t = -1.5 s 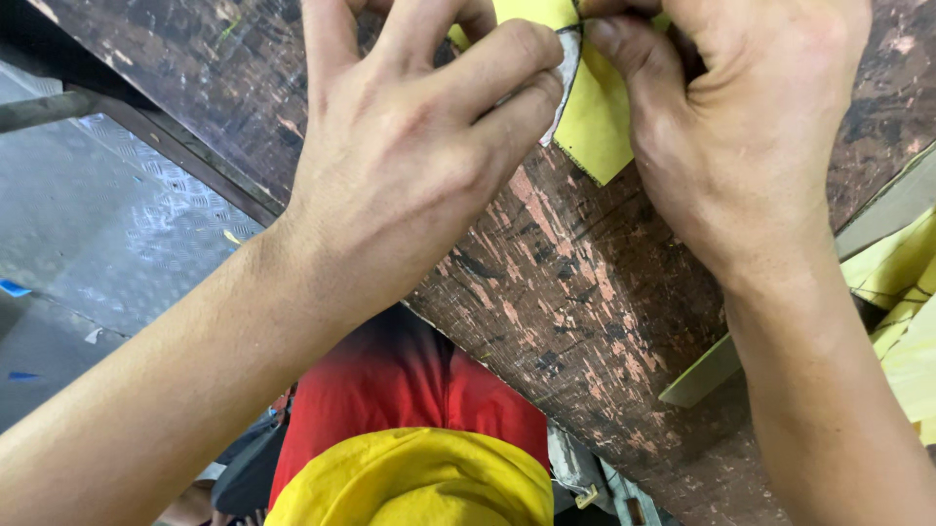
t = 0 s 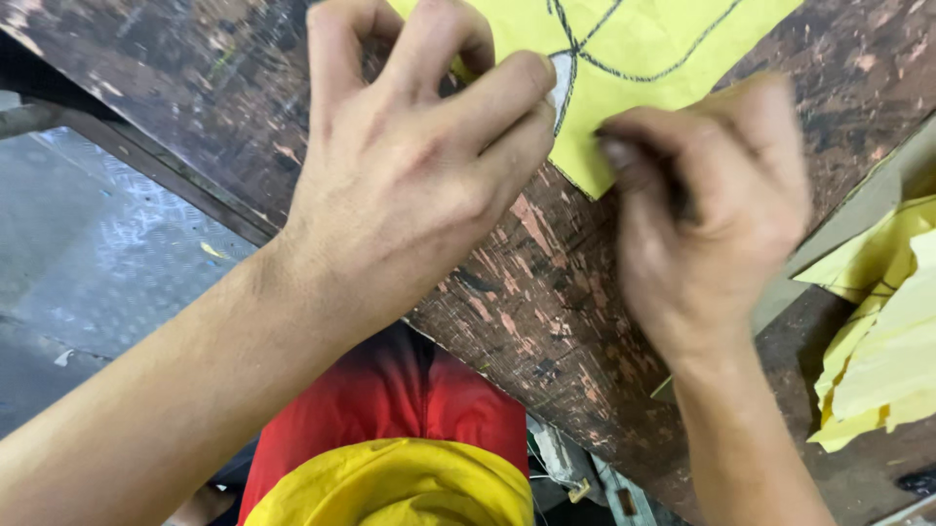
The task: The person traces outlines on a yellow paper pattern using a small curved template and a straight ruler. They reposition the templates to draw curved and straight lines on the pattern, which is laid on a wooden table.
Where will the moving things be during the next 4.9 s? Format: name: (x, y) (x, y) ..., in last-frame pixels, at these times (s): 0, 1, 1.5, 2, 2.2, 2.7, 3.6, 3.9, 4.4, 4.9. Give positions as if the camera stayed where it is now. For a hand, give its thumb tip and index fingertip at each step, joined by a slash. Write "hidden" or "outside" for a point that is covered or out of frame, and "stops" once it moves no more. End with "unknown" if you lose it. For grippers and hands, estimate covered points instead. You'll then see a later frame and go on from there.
small white curved triangular template: (560, 80) (548, 87) (553, 98) (566, 81) (569, 95) (538, 136) (529, 133) (514, 116) (506, 94) (499, 94)
small black crayon: (601, 134) (563, 55) (678, 105) hidden hidden hidden (633, 65) (564, 72) (550, 64) (545, 58)
left hand: (486, 182)/(512, 120) (500, 181)/(519, 120) (504, 196)/(527, 135) (524, 202)/(556, 115) (531, 217)/(561, 128) (537, 219)/(531, 161) (532, 221)/(535, 132) (525, 200)/(522, 113) (514, 190)/(508, 97) (509, 187)/(499, 98)
right hand: (612, 130)/(623, 128) (597, 70)/(593, 50) (707, 115)/(725, 99) (565, 175)/(584, 105) (569, 185)/(581, 120) (578, 203)/(579, 138) (660, 74)/(658, 36) (597, 75)/(581, 37) (572, 64)/(553, 31) (576, 49)/(549, 14)

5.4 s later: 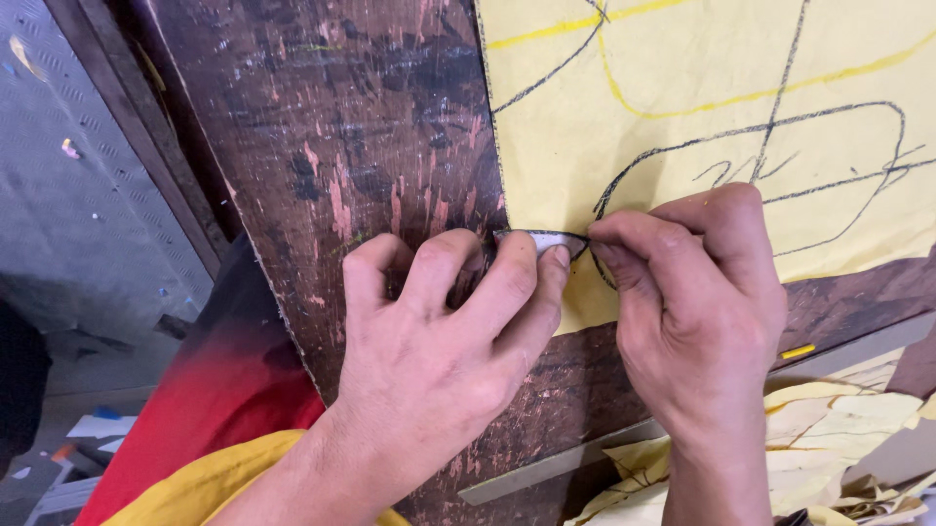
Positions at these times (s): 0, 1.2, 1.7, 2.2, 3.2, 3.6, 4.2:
small white curved triangular template: (547, 245) (534, 252) (546, 254) (548, 245) (532, 245) (553, 244) (567, 252)
small black crayon: (589, 240) hidden (664, 201) (616, 234) (600, 228) (593, 226) (664, 299)
left hand: (533, 322)/(553, 252) (529, 324)/(535, 276) (529, 324)/(535, 278) (527, 305)/(532, 264) (532, 329)/(537, 280) (529, 311)/(537, 263) (518, 307)/(545, 251)
right hand: (603, 237)/(608, 217) (582, 239)/(569, 211) (663, 207)/(686, 184) (632, 237)/(647, 224) (567, 241)/(553, 208) (625, 238)/(616, 215) (670, 303)/(684, 286)

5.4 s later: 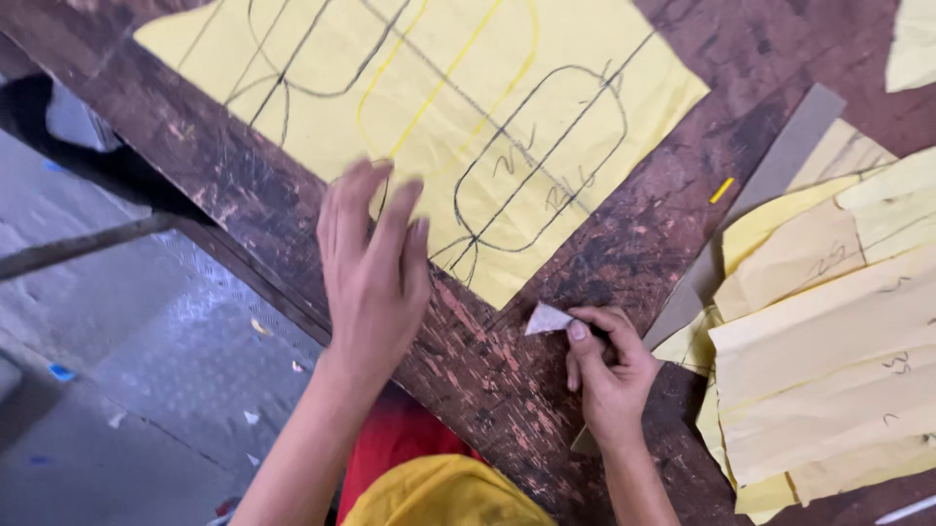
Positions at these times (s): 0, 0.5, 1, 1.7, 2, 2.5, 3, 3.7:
yellow paper pattern with drawn ovals: (431, 95) (419, 79) (496, 65) (446, 63) (423, 67) stops
small white curved triangular template: (547, 319) (577, 300) (598, 277) (493, 231) (487, 237) (478, 238) (478, 249) (488, 252)
left hand: (419, 227)/(414, 188) (524, 233)/(523, 122) (443, 252)/(529, 169) (384, 275)/(402, 230) (433, 290)/(455, 238) (409, 236)/(414, 198) (413, 244)/(424, 210) (466, 292)/(468, 249)
right hand: (574, 330)/(571, 317) (607, 313)/(604, 299) (627, 288)/(627, 278) (532, 241)/(509, 214) (525, 278)/(524, 254) (461, 275)/(503, 234) (477, 280)/(489, 245) (490, 283)/(499, 248)

